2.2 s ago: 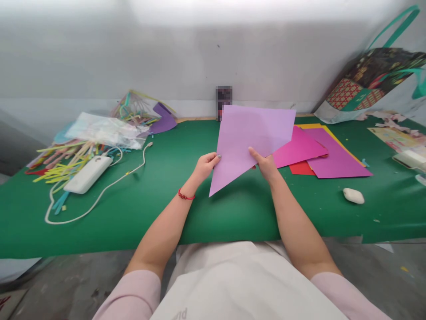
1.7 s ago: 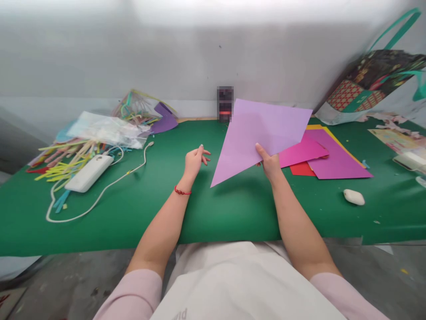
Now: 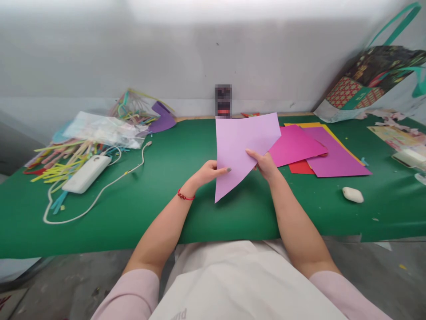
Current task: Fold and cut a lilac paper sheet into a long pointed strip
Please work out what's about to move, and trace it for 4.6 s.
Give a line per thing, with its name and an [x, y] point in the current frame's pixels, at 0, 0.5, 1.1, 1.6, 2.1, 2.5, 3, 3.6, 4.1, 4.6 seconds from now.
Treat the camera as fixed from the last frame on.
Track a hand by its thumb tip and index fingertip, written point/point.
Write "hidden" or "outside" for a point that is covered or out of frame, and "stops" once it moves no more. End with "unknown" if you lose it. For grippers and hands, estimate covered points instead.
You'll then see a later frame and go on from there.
lilac paper sheet: [241, 145] [239, 147] [239, 144] [242, 142] [240, 144] [241, 146] [238, 146] [241, 144] [248, 132] [281, 120]
left hand: [233, 171]/[225, 175] [229, 161]/[227, 170] [227, 156]/[226, 161] [231, 166]/[229, 166] [232, 171]/[230, 172] [232, 168]/[230, 168] [231, 165]/[229, 167] [233, 171]/[231, 171] [226, 157]/[224, 164] [228, 155]/[228, 163]
right hand: [245, 150]/[249, 151] [243, 151]/[247, 152] [242, 150]/[247, 153] [245, 148]/[249, 149] [243, 150]/[248, 152] [244, 150]/[249, 150] [242, 151]/[246, 152] [245, 150]/[249, 151] [243, 145]/[246, 159] [247, 143]/[244, 163]

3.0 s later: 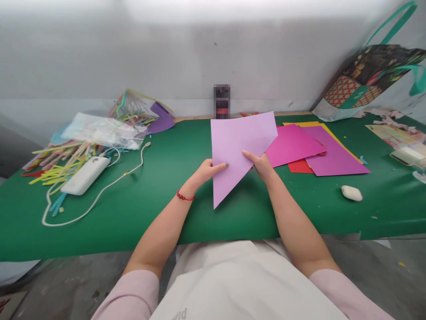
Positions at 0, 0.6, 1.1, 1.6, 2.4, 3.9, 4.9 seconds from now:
lilac paper sheet: [237, 146] [240, 144] [246, 131] [280, 119] [252, 124] [290, 149] [283, 131]
left hand: [230, 165]/[228, 167] [232, 171]/[230, 170] [226, 157]/[223, 164] [227, 155]/[227, 163] [231, 164]/[229, 169] [231, 165]/[236, 165] [256, 190]/[248, 190]
right hand: [241, 151]/[245, 152] [244, 149]/[248, 150] [242, 145]/[245, 159] [246, 142]/[244, 162] [233, 151]/[238, 169] [265, 142]/[259, 157] [252, 153]/[250, 163]

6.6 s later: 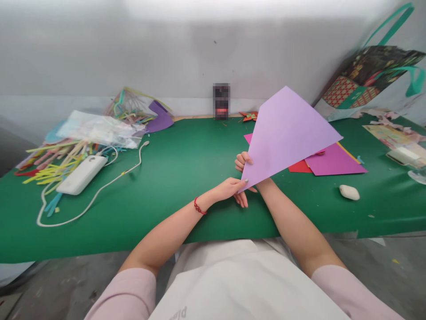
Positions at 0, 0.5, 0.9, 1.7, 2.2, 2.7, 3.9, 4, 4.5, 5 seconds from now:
lilac paper sheet: [288, 135] [303, 133] [229, 120] [233, 152] [235, 142] [215, 142] [205, 136] [205, 136] [204, 136] [194, 132]
bright pink paper sheet: [249, 139] [249, 139] [249, 139] [249, 139] [249, 139] [249, 139] [282, 141] [283, 141] [274, 137] [282, 139]
left hand: [252, 179]/[257, 194] [245, 172]/[247, 182] [234, 165]/[233, 159] [222, 161]/[223, 161] [203, 148]/[210, 152] [214, 152]/[213, 147] [215, 152]/[216, 158] [215, 152]/[216, 157] [215, 152]/[214, 158] [208, 147]/[208, 154]
right hand: [254, 151]/[251, 161] [255, 144]/[253, 159] [237, 147]/[241, 159] [251, 140]/[253, 152] [253, 141]/[255, 146] [232, 151]/[234, 157] [291, 151]/[307, 145] [292, 151]/[312, 146] [287, 149]/[288, 145] [293, 149]/[303, 145]

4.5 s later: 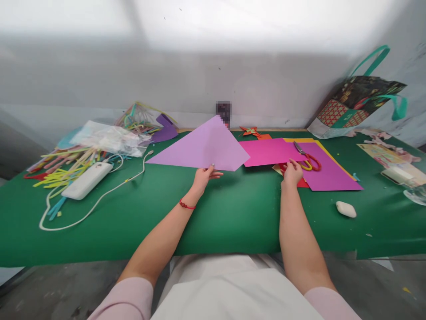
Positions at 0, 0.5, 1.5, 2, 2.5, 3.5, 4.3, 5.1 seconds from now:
lilac paper sheet: [206, 148] [197, 144] [182, 142] [196, 144] [204, 147] [223, 155] [216, 151] [193, 103]
bright pink paper sheet: [272, 152] [279, 154] [264, 156] [264, 150] stops
scissors with red and yellow handles: [306, 157] [306, 157] [306, 157] [298, 154] [300, 148] [258, 152] [254, 158] [241, 166]
left hand: [216, 163]/[215, 170] [209, 159]/[210, 166] [198, 153]/[197, 161] [208, 158]/[208, 165] [212, 162]/[211, 168] [220, 167]/[220, 172] [223, 171]/[220, 174] [208, 127]/[205, 130]
right hand: [286, 164]/[287, 160] [291, 164]/[300, 161] [283, 159]/[283, 156] [298, 162]/[311, 159] [300, 147]/[304, 149] [251, 163]/[253, 165] [246, 163]/[249, 167] [235, 169]/[231, 183]

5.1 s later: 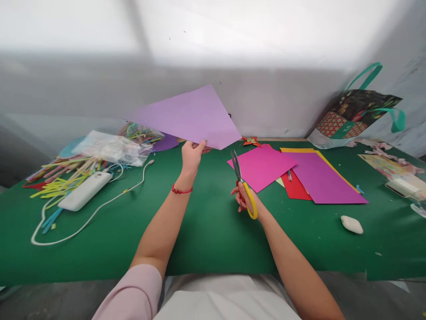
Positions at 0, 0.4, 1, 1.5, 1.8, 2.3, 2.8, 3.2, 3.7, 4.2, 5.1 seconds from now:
lilac paper sheet: [194, 116] [213, 128] [215, 127] [210, 128] [212, 127] [212, 127] [212, 127] [212, 126] [212, 127] stops
left hand: [209, 138]/[206, 141] [223, 150]/[218, 152] [227, 157]/[224, 155] [226, 156]/[224, 157] [227, 156]/[225, 156] [226, 157]/[224, 156] [226, 158]/[225, 157] [227, 158]/[225, 158] [227, 158]/[224, 158] [227, 158]/[224, 159] [224, 152]/[224, 159]

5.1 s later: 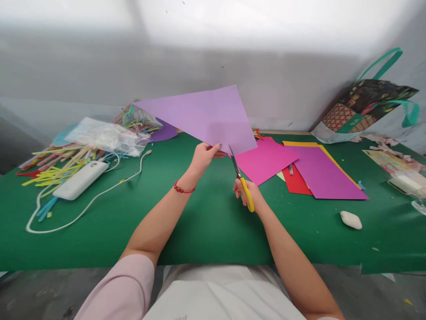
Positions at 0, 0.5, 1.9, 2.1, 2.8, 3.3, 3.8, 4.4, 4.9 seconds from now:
lilac paper sheet: [208, 116] [215, 118] [220, 122] [220, 122] [220, 122] [220, 122] [221, 125] [223, 126] [225, 129]
left hand: [225, 142]/[224, 150] [228, 146]/[227, 154] [233, 152]/[233, 160] [233, 152]/[232, 160] [232, 152]/[233, 160] [233, 152]/[232, 160] [228, 149]/[230, 153] [229, 151]/[228, 157] [231, 156]/[231, 160]
right hand: [233, 178]/[234, 191] [235, 177]/[232, 189] [239, 175]/[234, 190] [239, 175]/[234, 190] [237, 175]/[236, 191] [234, 176]/[237, 192] [233, 176]/[238, 191] [241, 176]/[233, 189] [243, 176]/[234, 188]

